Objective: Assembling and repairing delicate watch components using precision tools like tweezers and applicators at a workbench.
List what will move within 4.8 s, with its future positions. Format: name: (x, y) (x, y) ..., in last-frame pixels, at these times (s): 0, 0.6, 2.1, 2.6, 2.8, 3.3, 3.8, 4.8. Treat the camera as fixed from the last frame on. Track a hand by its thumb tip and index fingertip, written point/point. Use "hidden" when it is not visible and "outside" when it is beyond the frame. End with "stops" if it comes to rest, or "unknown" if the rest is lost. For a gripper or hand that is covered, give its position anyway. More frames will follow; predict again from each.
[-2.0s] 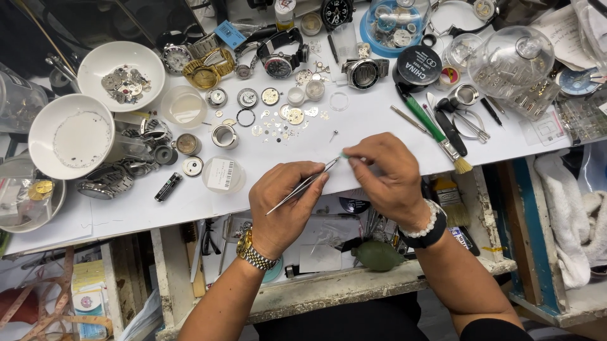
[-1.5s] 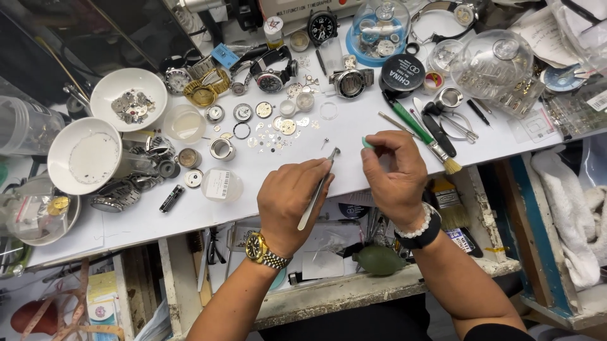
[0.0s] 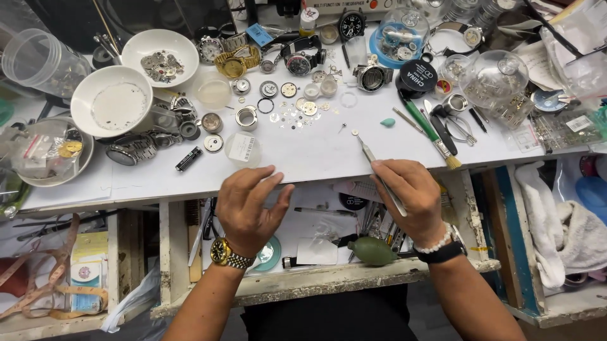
metal tweezers: (382, 175) (412, 151) (434, 177) (438, 187) (439, 189) (364, 191) (385, 142) (389, 141)
round watch movement plate: (309, 108) (309, 108) (412, 121) (414, 131) (412, 130) (328, 148) stops
left hand: (291, 186)/(281, 175) (253, 149)/(198, 116) (397, 303)/(414, 266) (396, 226)/(385, 148) (410, 238)/(422, 219) (348, 245)/(361, 219) (321, 227)/(316, 198) (346, 237)/(340, 236)
right hand: (374, 175)/(371, 165) (402, 139)/(402, 133) (426, 178)/(433, 172) (427, 190)/(435, 184) (427, 191)/(435, 184) (356, 189)/(355, 181) (373, 142)/(380, 126) (587, 240)/(591, 242)

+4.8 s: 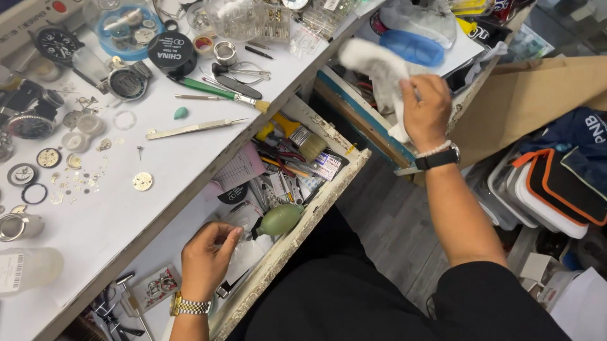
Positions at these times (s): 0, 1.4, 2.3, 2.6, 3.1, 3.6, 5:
white towel: (384, 81) (313, 173) (332, 153) stops
green alcohol bottle: hidden (340, 66) (236, 217) (240, 211) (248, 205) (297, 14) (285, 42)
left hand: (240, 233)/(236, 236) (279, 247)/(234, 202) (237, 216)/(232, 199) (242, 207)/(240, 193) (255, 212)/(250, 178) (320, 26)/outside (293, 157)/(295, 159)
right hand: (399, 86)/(403, 86) (351, 126)/(353, 100) (281, 172)/(259, 180) (290, 175)/(276, 179) (296, 170)/(280, 176) (302, 162)/(284, 174) (283, 184)/(270, 159)

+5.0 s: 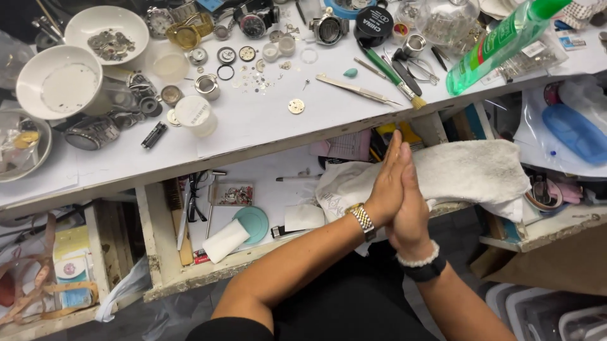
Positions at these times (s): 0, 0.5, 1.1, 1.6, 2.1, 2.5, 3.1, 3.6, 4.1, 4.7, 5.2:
white towel: (432, 180) (432, 180) (432, 180) (430, 180) (437, 174) (426, 179) (454, 175) (454, 175) (452, 184) (464, 179) (451, 182)
left hand: (418, 154)/(416, 157) (417, 156)/(411, 168) (406, 175)/(395, 186) (344, 174)/(344, 151) (389, 144)/(404, 145) (413, 193)/(426, 175) (445, 170)/(446, 169) (442, 159)/(439, 160) (458, 160)/(449, 172) (453, 158)/(495, 140) (465, 148)/(448, 143)
right hand: (411, 166)/(403, 142) (428, 159)/(399, 157) (386, 163)/(377, 168) (381, 165)/(381, 158) (405, 173)/(407, 165) (416, 166)/(433, 141) (431, 170)/(447, 139) (437, 185)/(455, 153) (460, 175)/(433, 182) (422, 175)/(462, 133) (423, 177)/(436, 166)

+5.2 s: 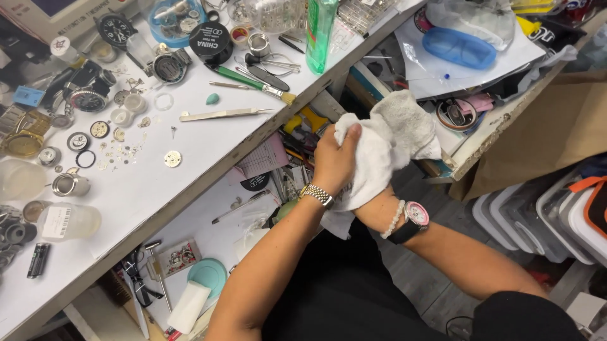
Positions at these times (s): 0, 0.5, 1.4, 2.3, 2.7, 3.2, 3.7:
white towel: (379, 150) (392, 148) (376, 150) (371, 144) (371, 144) (372, 142) (352, 153)
left hand: (359, 126)/(349, 123) (373, 114)/(391, 125) (397, 131)/(397, 157) (349, 134)/(362, 132) (352, 129)/(361, 147) (358, 127)/(373, 148) (334, 110)/(342, 134)
right hand: (342, 164)/(351, 147) (358, 150)/(373, 136) (399, 134)/(385, 131) (337, 182)/(349, 142) (339, 195)/(354, 133) (373, 146)/(352, 144) (357, 152)/(346, 133)

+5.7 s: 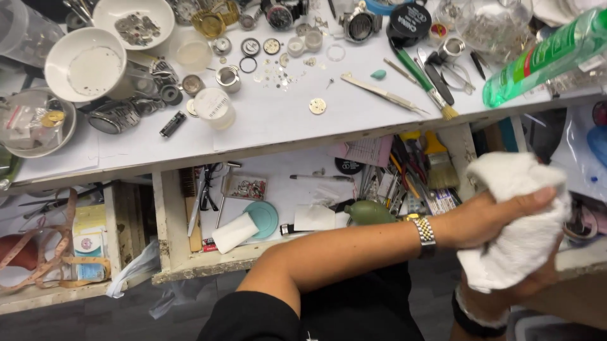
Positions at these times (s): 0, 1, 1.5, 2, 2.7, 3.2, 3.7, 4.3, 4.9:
metal tweezers: (383, 93) (383, 93) (383, 93) (383, 93) (384, 93) (392, 104) (394, 124) (369, 127) (369, 126)
round watch movement plate: (317, 106) (317, 106) (317, 106) (317, 106) (317, 106) (317, 106) (317, 106) (317, 106) (304, 98)
white towel: (517, 223) (533, 222) (560, 237) (542, 211) stops
left hand: (547, 196)/(554, 216) (554, 187)/(557, 194) (578, 208)/(530, 226) (403, 224)/(404, 203) (379, 218)/(367, 217) (327, 177)/(323, 170) (321, 170)/(321, 165) (316, 167)/(324, 161) (321, 172)/(324, 168)
right hand: (541, 236)/(543, 215) (523, 240)/(561, 242) (585, 244)/outside unknown

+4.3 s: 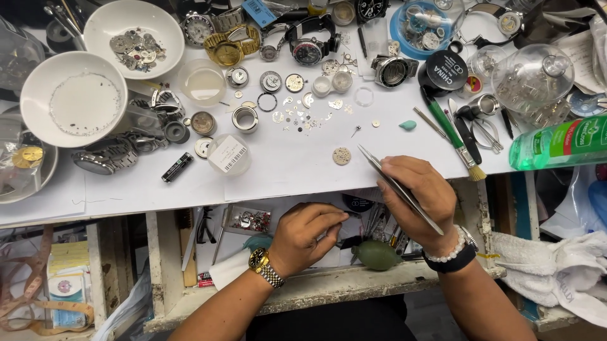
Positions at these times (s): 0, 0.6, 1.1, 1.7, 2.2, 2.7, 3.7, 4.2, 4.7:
metal tweezers: (400, 189) (402, 190) (407, 190) (377, 209) (369, 208) (373, 208) (313, 158) (315, 161) (387, 262)
round watch movement plate: (341, 156) (337, 158) (329, 153) (329, 153) (337, 153) (342, 156) hidden hidden (331, 162)
thin black watch ring: (267, 101) (267, 101) (267, 101) (267, 101) (267, 101) (267, 101) (267, 101) (269, 112) (323, 216)
left hand: (337, 222)/(346, 218) (342, 228)/(346, 225) (343, 235)/(342, 231) (344, 239)/(343, 233) (347, 242)/(342, 239) (352, 244)/(351, 239) (345, 248)/(341, 240) (342, 248)/(343, 233) (318, 218)/(337, 204)
right hand: (378, 180)/(382, 168) (381, 187)/(378, 173) (378, 183)/(377, 165) (361, 197)/(361, 187) (356, 196)/(352, 192) (359, 199)/(357, 195) (295, 152)/(282, 143) (288, 157)/(278, 147) (369, 264)/(364, 247)

